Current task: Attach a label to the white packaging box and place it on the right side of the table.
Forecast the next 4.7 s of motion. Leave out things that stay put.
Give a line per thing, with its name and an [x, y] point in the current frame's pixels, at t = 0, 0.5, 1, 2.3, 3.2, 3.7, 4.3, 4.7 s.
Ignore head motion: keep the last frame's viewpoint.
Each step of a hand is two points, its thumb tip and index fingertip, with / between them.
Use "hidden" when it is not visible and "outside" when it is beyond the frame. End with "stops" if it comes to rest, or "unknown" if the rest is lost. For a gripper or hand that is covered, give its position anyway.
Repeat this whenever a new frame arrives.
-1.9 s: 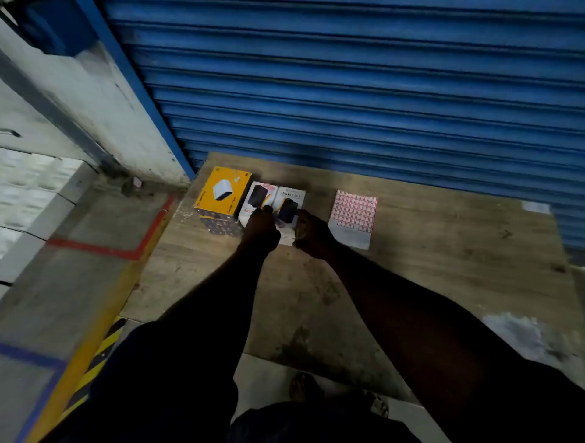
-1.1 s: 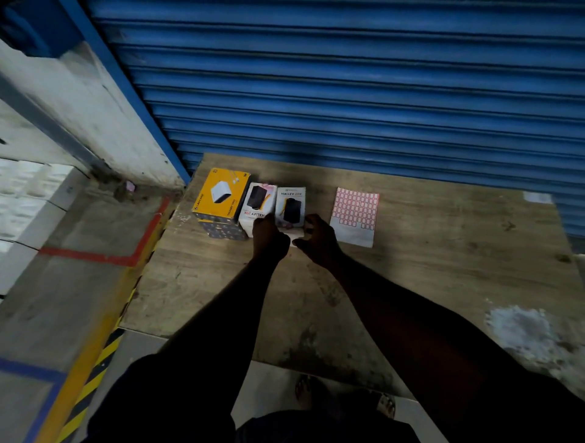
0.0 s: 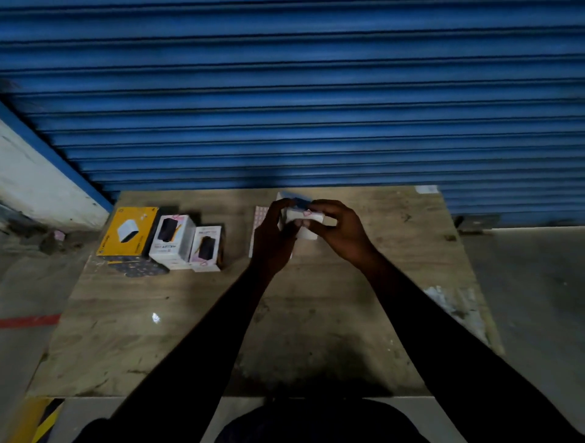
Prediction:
white power bank box: [301, 215] [338, 214] [313, 203] [323, 186] [323, 178] [319, 173] [324, 170] [333, 179]
left hand: [303, 217]/[294, 201] [337, 211]/[329, 195] [313, 198]/[304, 182] [321, 192]/[317, 177] [318, 179]/[309, 166] [318, 184]/[307, 172] [317, 180]/[299, 163] [320, 181]/[312, 161]
right hand: [305, 223]/[308, 210] [349, 199]/[344, 197] [323, 194]/[319, 193] [332, 198]/[335, 181] [326, 172]/[327, 163] [325, 186]/[327, 170] [344, 171]/[342, 169] [336, 168]/[335, 167]

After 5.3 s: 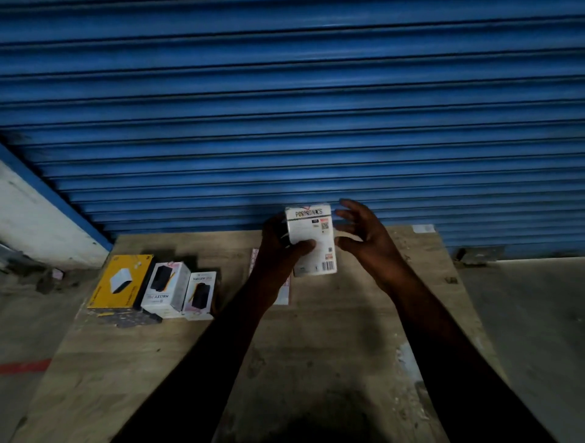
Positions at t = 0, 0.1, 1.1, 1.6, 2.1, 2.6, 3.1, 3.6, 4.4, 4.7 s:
white power bank box: [311, 239] [316, 242] [320, 249] [318, 241] [324, 242] [329, 245] [324, 254] [336, 261] [333, 262] [321, 254]
left hand: [313, 247]/[292, 218] [319, 253]/[299, 218] [321, 258]/[302, 226] [319, 246]/[297, 205] [322, 246]/[310, 207] [329, 249]/[317, 209] [324, 255]/[315, 223] [328, 270]/[331, 239] [331, 267]/[325, 231] [314, 233]/[310, 219]
right hand: [336, 240]/[341, 204] [337, 238]/[335, 199] [336, 215]/[333, 214] [334, 212]/[331, 208] [327, 214]/[321, 207] [328, 219]/[326, 210] [329, 231]/[327, 222] [343, 255]/[342, 222] [344, 221]/[345, 217] [329, 231]/[334, 210]

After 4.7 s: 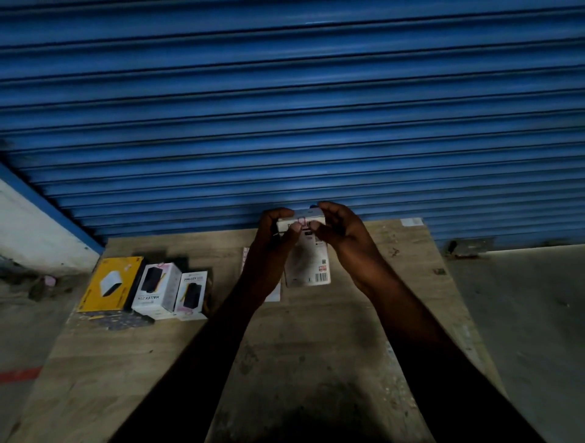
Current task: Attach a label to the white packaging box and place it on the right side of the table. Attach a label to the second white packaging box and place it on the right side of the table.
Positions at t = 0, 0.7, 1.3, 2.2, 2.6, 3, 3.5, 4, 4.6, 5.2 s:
white power bank box: [304, 248] [304, 237] [318, 242] [318, 252] [346, 251] [360, 261] [373, 273] [367, 275] stops
left hand: [297, 229]/[293, 215] [303, 224]/[297, 209] [317, 234]/[314, 215] [311, 240]/[301, 221] [333, 252]/[319, 239] [354, 265]/[345, 250] [377, 284]/[358, 267] [352, 286]/[340, 264] [249, 300]/[239, 287] [176, 322]/[173, 300]
right hand: [312, 226]/[316, 205] [310, 241]/[320, 211] [329, 222]/[329, 212] [329, 234]/[327, 238] [351, 251]/[343, 243] [369, 257]/[365, 263] [377, 270]/[382, 277] [381, 276]/[387, 275] [270, 289]/[271, 283] [195, 325]/[198, 296]

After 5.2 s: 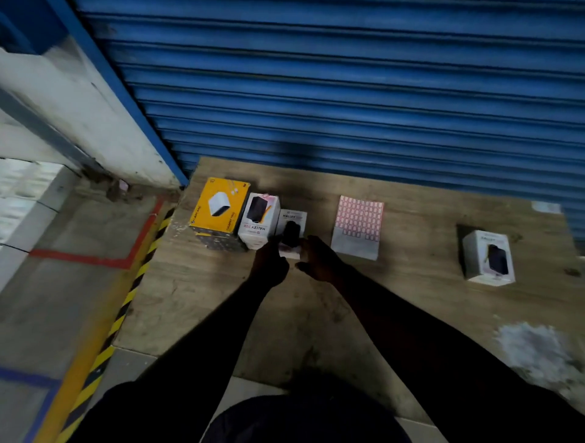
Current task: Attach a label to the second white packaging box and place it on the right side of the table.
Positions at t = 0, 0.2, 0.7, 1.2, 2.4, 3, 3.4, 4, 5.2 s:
white power bank box: [292, 233] [294, 231] [311, 230] [386, 181] [445, 172] [445, 174] [446, 171] [449, 170] [474, 156]
left hand: [281, 258]/[277, 235] [281, 256]/[277, 233] [306, 251]/[299, 225] [386, 201]/[381, 156] [455, 195]/[456, 146] [446, 195]/[456, 144] [446, 193]/[456, 140] [455, 192]/[463, 138] [492, 181]/[488, 118]
right hand: [296, 264]/[299, 236] [297, 262]/[306, 234] [315, 241]/[322, 228] [399, 180]/[403, 166] [489, 146]/[479, 148] [484, 150]/[477, 149] [488, 148]/[480, 148] [478, 154]/[480, 145] [508, 135]/[493, 135]

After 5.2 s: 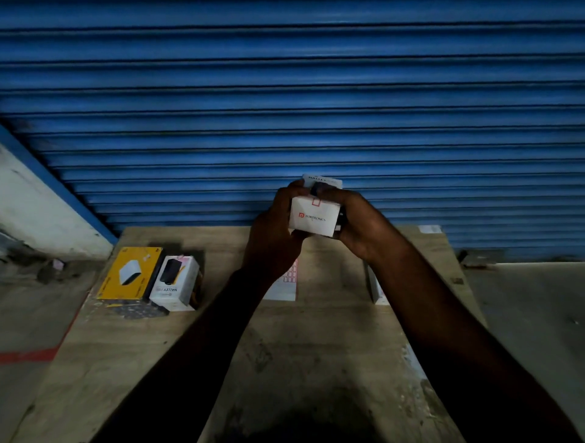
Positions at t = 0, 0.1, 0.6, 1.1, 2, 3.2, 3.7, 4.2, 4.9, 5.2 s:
white power bank box: [316, 206] [319, 208] [317, 199] [316, 192] [319, 187] [326, 192] [325, 203] [317, 206] [314, 222] [315, 222]
left hand: [317, 226]/[299, 183] [320, 230]/[307, 185] [308, 204]/[300, 185] [302, 198]/[302, 196] [325, 212]/[297, 183] [311, 202]/[306, 184] [314, 201]/[312, 194] [315, 213]/[293, 176] [315, 216]/[298, 184] [312, 215]/[291, 173]
right hand: [319, 191]/[312, 192] [321, 192]/[314, 192] [337, 177]/[325, 175] [313, 216]/[328, 167] [335, 196]/[333, 168] [334, 180]/[323, 175] [334, 204]/[324, 192] [330, 204]/[338, 168] [330, 195]/[325, 192] [335, 188]/[329, 188]

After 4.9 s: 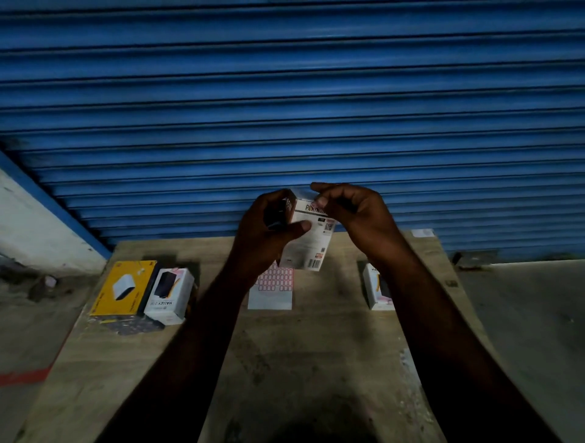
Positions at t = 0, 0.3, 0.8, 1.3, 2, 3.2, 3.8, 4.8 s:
white power bank box: [306, 231] [307, 231] [306, 232] [309, 233] [313, 234] [320, 234] [311, 231] [306, 224]
left hand: [307, 224]/[289, 194] [304, 224]/[282, 184] [304, 224]/[288, 186] [306, 222]/[295, 189] [309, 223]/[302, 199] [314, 228]/[309, 204] [304, 217]/[300, 194] [292, 209]/[278, 179]
right hand: [321, 204]/[316, 201] [325, 197]/[319, 198] [324, 199]/[313, 201] [315, 203]/[313, 196] [314, 205]/[313, 196] [324, 199]/[318, 202] [311, 196]/[320, 185] [306, 210]/[321, 175]

